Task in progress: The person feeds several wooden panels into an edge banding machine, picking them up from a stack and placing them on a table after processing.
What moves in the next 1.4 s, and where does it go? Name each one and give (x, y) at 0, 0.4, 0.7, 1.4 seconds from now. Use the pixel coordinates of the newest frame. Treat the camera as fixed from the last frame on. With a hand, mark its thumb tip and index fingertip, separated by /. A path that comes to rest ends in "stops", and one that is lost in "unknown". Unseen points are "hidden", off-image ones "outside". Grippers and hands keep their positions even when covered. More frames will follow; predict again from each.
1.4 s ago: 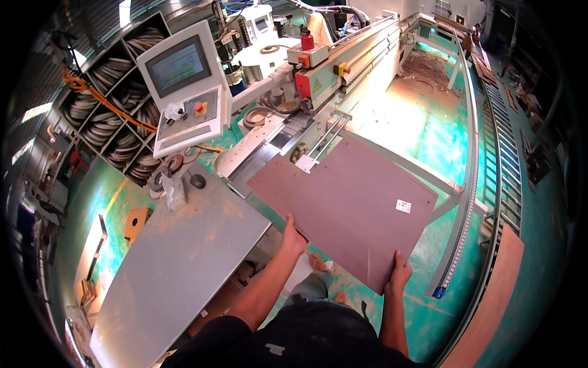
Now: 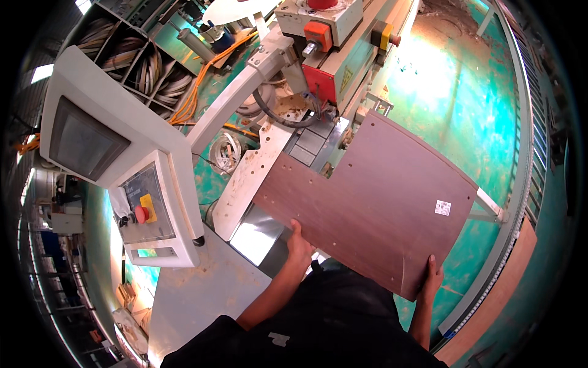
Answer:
brown notched wooden panel: (377, 204) (382, 192) (388, 183) (415, 141)
left hand: (293, 219)/(306, 220) (302, 207)/(315, 211) (309, 200)/(321, 203) (341, 151)/(350, 158)
right hand: (434, 257)/(434, 253) (442, 246)/(441, 243) (450, 236)/(448, 235) (472, 185)/(468, 189)

